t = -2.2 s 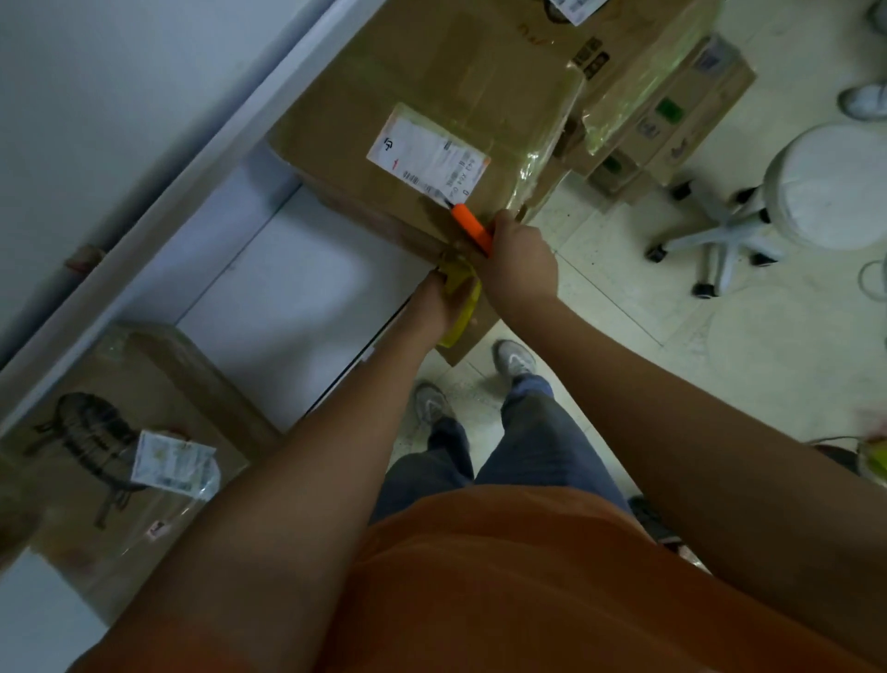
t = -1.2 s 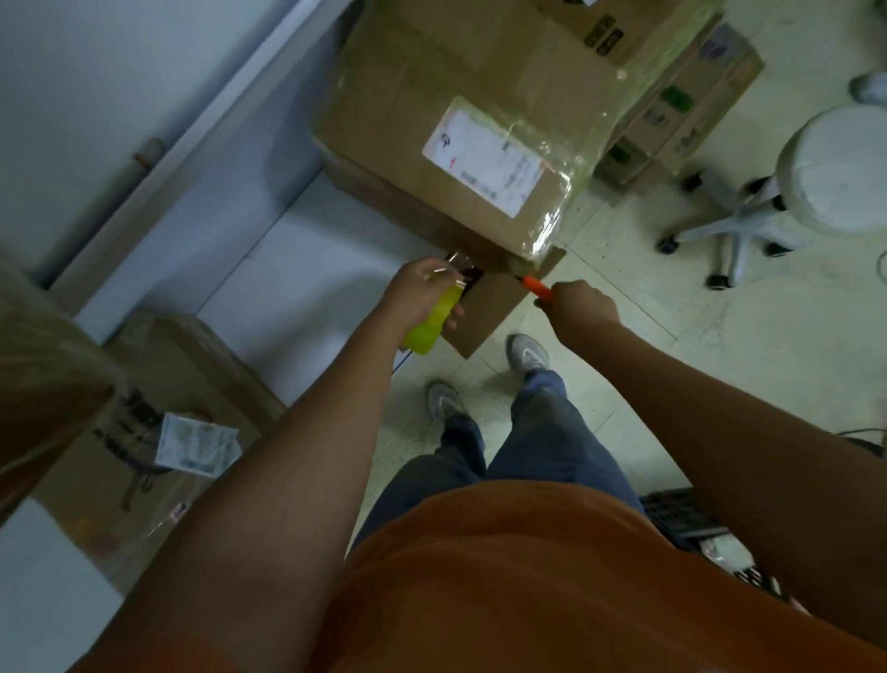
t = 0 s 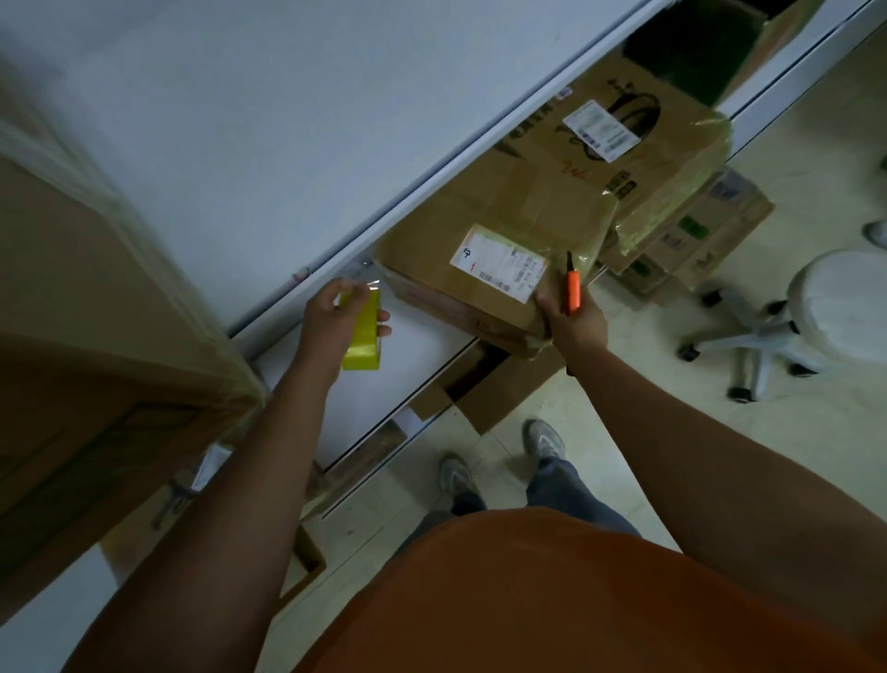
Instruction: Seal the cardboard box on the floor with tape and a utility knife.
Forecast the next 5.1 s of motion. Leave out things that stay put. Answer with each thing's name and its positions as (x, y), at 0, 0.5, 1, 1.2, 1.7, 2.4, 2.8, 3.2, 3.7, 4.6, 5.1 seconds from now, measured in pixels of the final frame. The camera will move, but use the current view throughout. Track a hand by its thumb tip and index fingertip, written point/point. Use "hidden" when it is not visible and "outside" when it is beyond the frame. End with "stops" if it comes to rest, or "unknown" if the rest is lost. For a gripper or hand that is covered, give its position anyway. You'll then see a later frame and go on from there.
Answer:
yellow tape roll: (362, 327) (300, 386) (314, 403) (315, 410) (338, 435) (419, 398) (366, 451) (394, 441) (408, 417) (469, 410) (470, 426)
orange utility knife: (572, 291) (546, 276) (496, 311) (492, 300) (463, 231) (442, 304) (533, 231) (516, 241) (521, 241) (516, 315) (489, 345)
brown cardboard box with red side: (496, 247) (440, 302) (431, 291) (430, 289) (426, 293) (398, 307) (407, 313) (407, 313) (410, 304) (424, 288) (414, 294)
left hand: (370, 288)/(369, 291) (303, 345)/(313, 353) (317, 357)/(336, 369) (320, 368)/(321, 369) (350, 390)/(352, 392) (446, 362)/(447, 349) (393, 449)/(372, 423) (424, 432)/(394, 423) (427, 412)/(398, 405) (481, 389)/(462, 408) (477, 398)/(469, 398)
right hand: (537, 291)/(565, 279) (547, 298)/(550, 261) (451, 327)/(521, 306) (456, 319)/(521, 290) (467, 254)/(466, 213) (452, 337)/(450, 336) (529, 261)/(537, 262) (518, 263)/(526, 258) (533, 264)/(542, 237) (498, 319)/(506, 340) (503, 369)/(503, 373)

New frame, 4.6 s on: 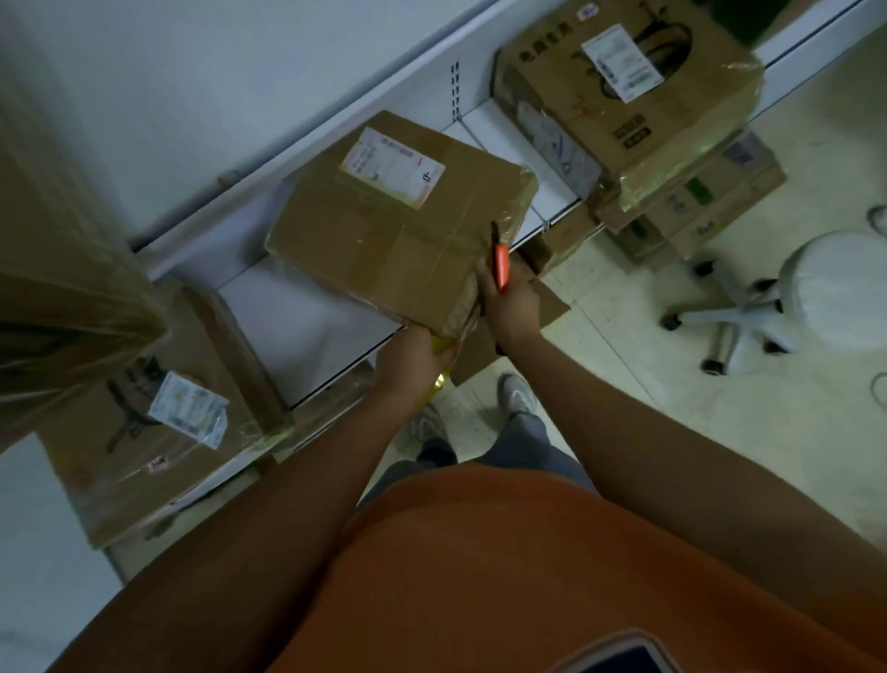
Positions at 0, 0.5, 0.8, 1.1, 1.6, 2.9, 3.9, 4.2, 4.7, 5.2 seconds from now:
yellow tape roll: (441, 361) (440, 377) (436, 376) (423, 392) (403, 412) (353, 389) (343, 365) (332, 369) (323, 360) (318, 348)
orange utility knife: (500, 265) (468, 294) (467, 288) (477, 283) (476, 285) (413, 365) (410, 360) (406, 366) (385, 360) (423, 391)
left hand: (455, 340)/(434, 359) (450, 349)/(442, 349) (452, 340)/(437, 348) (451, 359)/(446, 362) (432, 377)/(431, 380) (384, 352)/(381, 360) (371, 329)/(356, 283) (361, 333)/(348, 287) (355, 331)/(348, 288) (332, 319)/(306, 282)
right hand: (480, 267)/(486, 291) (480, 322)/(480, 326) (473, 310)/(476, 315) (484, 313)/(482, 313) (481, 314)/(476, 310) (437, 387)/(438, 385) (418, 396)/(426, 377) (417, 394)/(428, 378) (405, 395)/(407, 369) (429, 405)/(445, 393)

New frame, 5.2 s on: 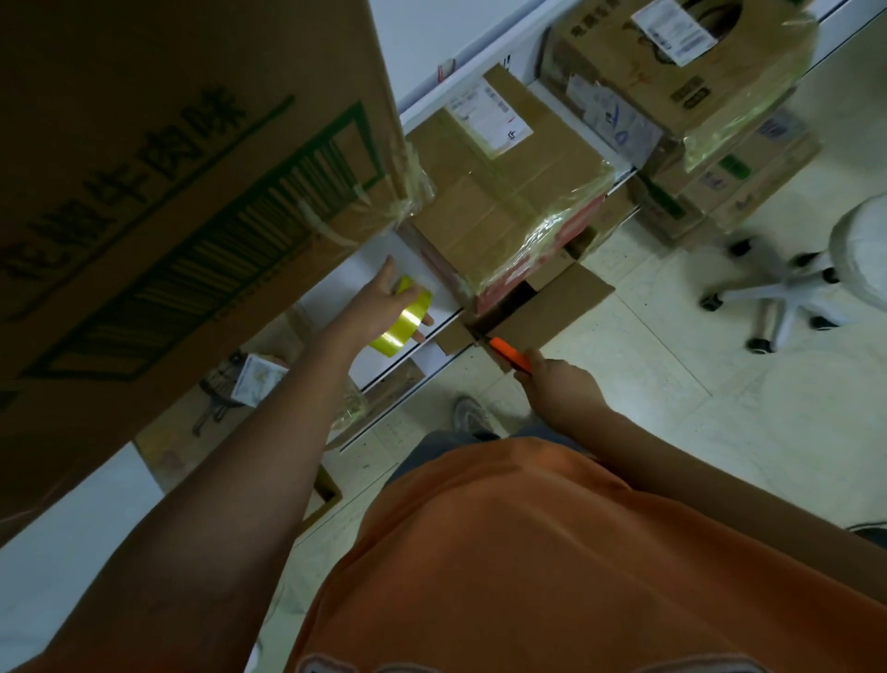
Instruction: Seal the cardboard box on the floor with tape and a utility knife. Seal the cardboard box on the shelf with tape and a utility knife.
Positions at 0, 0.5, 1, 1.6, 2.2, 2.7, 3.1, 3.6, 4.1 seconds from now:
yellow tape roll: (401, 319) (433, 338) (448, 365) (506, 330) (515, 355) (486, 428) (546, 378) (832, 195) outside
orange utility knife: (509, 355) (528, 251) (448, 293) (606, 170) (540, 175) (496, 213) (576, 186) outside outside
brown cardboard box with red side: (506, 190) (506, 190) (506, 190) (480, 173) (483, 171) (412, 241) (373, 287) stops
left hand: (417, 288)/(384, 256) (447, 308)/(454, 288) (449, 319)/(455, 321) (496, 287)/(499, 286) (499, 313)/(504, 308) (470, 384)/(474, 381) (536, 329)/(544, 330) (814, 150)/(840, 145) outside
right hand: (518, 368)/(529, 357) (516, 279)/(526, 281) (462, 318)/(460, 310) (570, 199)/(576, 217) (551, 205)/(562, 217) (498, 243)/(495, 193) (596, 214)/(594, 201) outside outside

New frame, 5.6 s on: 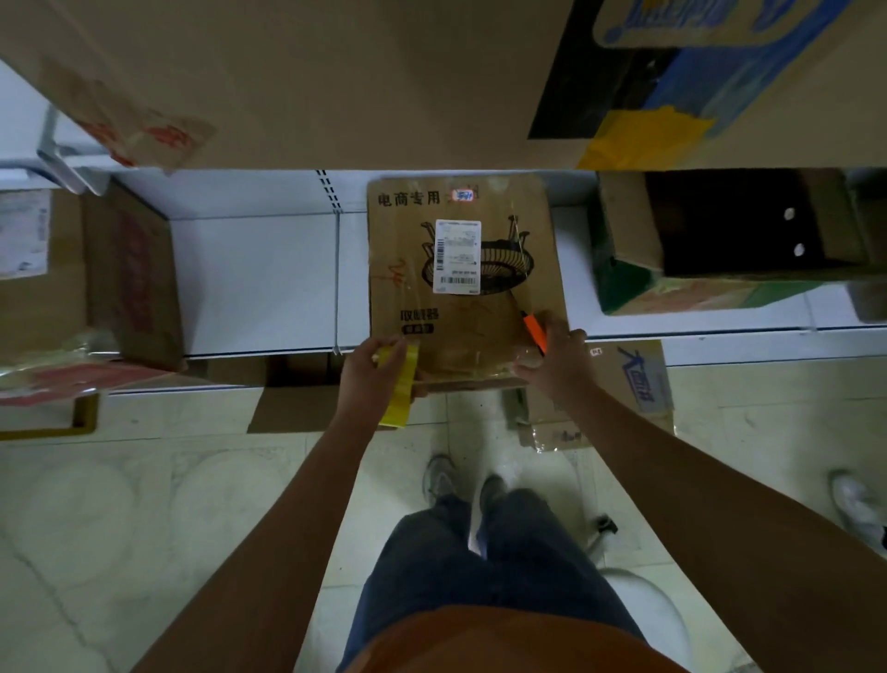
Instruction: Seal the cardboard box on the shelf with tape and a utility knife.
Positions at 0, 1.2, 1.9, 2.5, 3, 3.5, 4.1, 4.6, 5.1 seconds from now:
yellow tape roll: (398, 384) (448, 421) (497, 456) (508, 424) (501, 449) (498, 440) (476, 401) (489, 400) (486, 404)
orange utility knife: (534, 330) (500, 382) (618, 418) (577, 360) (577, 384) (576, 410) stops
flat cardboard box with heater drawing: (466, 278) (467, 301) (470, 319) (470, 319) (470, 324) (468, 334) (462, 325) (465, 335) (472, 359)
left hand: (406, 342)/(407, 341) (445, 397)/(450, 399) (502, 435)/(500, 428) (506, 404)/(513, 403) (499, 429)/(509, 429) (505, 417)/(513, 420) (486, 378)/(492, 381) (510, 373)/(515, 382) (521, 384)/(517, 389)
right hand: (508, 367)/(544, 324) (504, 355)/(505, 322) (586, 377)/(596, 341) (575, 321)/(580, 294) (536, 367)/(541, 343) (512, 389)/(537, 339) (523, 354)/(535, 330) (527, 358)/(542, 334) (515, 377)/(522, 381)

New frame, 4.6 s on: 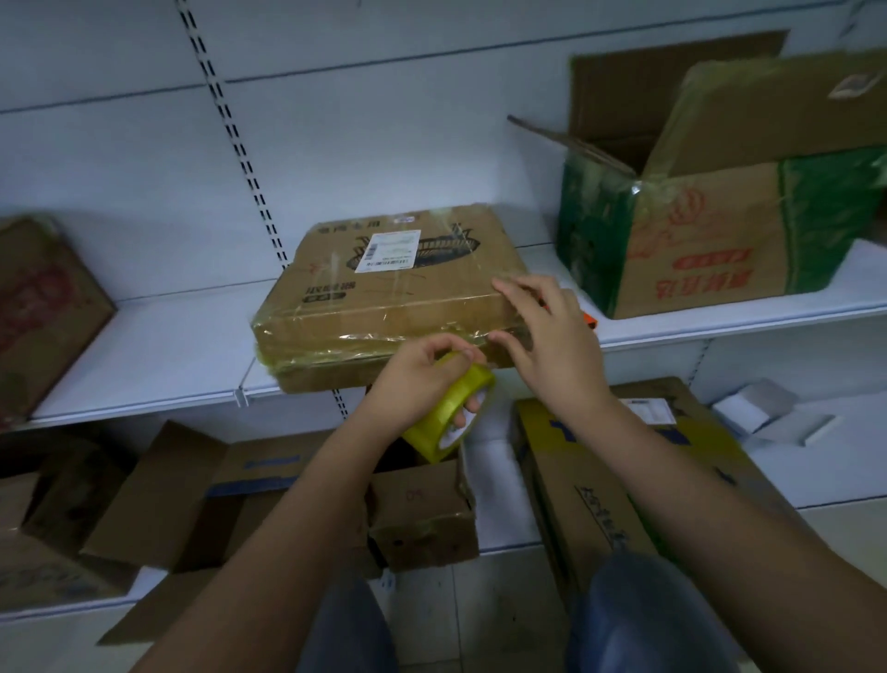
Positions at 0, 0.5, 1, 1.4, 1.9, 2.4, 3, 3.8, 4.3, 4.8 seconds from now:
yellow tape roll: (448, 409) (442, 414) (477, 417) (442, 407) (462, 392) (475, 379) (490, 384) (493, 375) (427, 387) (182, 418)
left hand: (471, 352)/(482, 366) (485, 352)/(485, 374) (519, 440)/(507, 330) (483, 466)/(479, 376) (502, 431)/(459, 396) (495, 415)/(452, 381) (482, 434)/(448, 401) (482, 422)/(448, 390) (440, 417)/(390, 392) (232, 400)/(187, 400)
right hand: (493, 331)/(501, 280) (479, 357)/(493, 363) (514, 380)/(513, 381) (513, 392)/(509, 396) (513, 364)/(507, 367) (553, 336)/(546, 344) (538, 309)/(535, 318) (512, 329)/(512, 287) (521, 320)/(520, 295) (524, 317)/(519, 305)

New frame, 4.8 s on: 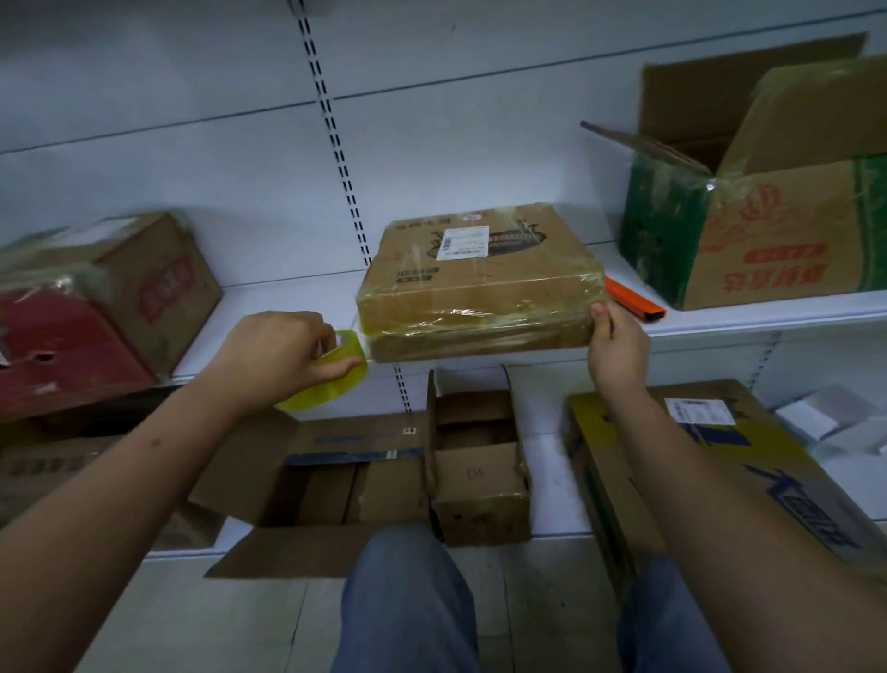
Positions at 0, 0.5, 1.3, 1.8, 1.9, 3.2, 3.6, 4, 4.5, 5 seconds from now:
yellow tape roll: (323, 370) (327, 340) (353, 338) (345, 341) (346, 342) (446, 152) (458, 204) (482, 196) (484, 204) (487, 214)
orange utility knife: (631, 298) (631, 298) (631, 298) (631, 298) (631, 298) (631, 298) (631, 298) (631, 298) (614, 282) (549, 25)
flat cardboard box with heater drawing: (482, 282) (483, 279) (478, 282) (481, 280) (481, 281) (463, 199) (441, 202) (452, 192) stops
left hand: (362, 358)/(324, 357) (359, 336)/(324, 323) (371, 328)/(345, 312) (370, 329)/(362, 294) (371, 332)/(364, 296) (431, 65)/(464, 105) (451, 132)/(469, 169) (476, 98)/(458, 136) (473, 128)/(488, 149) (467, 136)/(488, 159)
right hand: (601, 303)/(595, 294) (601, 302)/(590, 306) (510, 317)/(559, 305) (447, 373)/(436, 272) (448, 372)/(432, 278) (457, 81)/(455, 72) (417, 128)/(414, 85) (446, 81)/(435, 76) (604, 308)/(607, 270) (512, 79)/(528, 47)

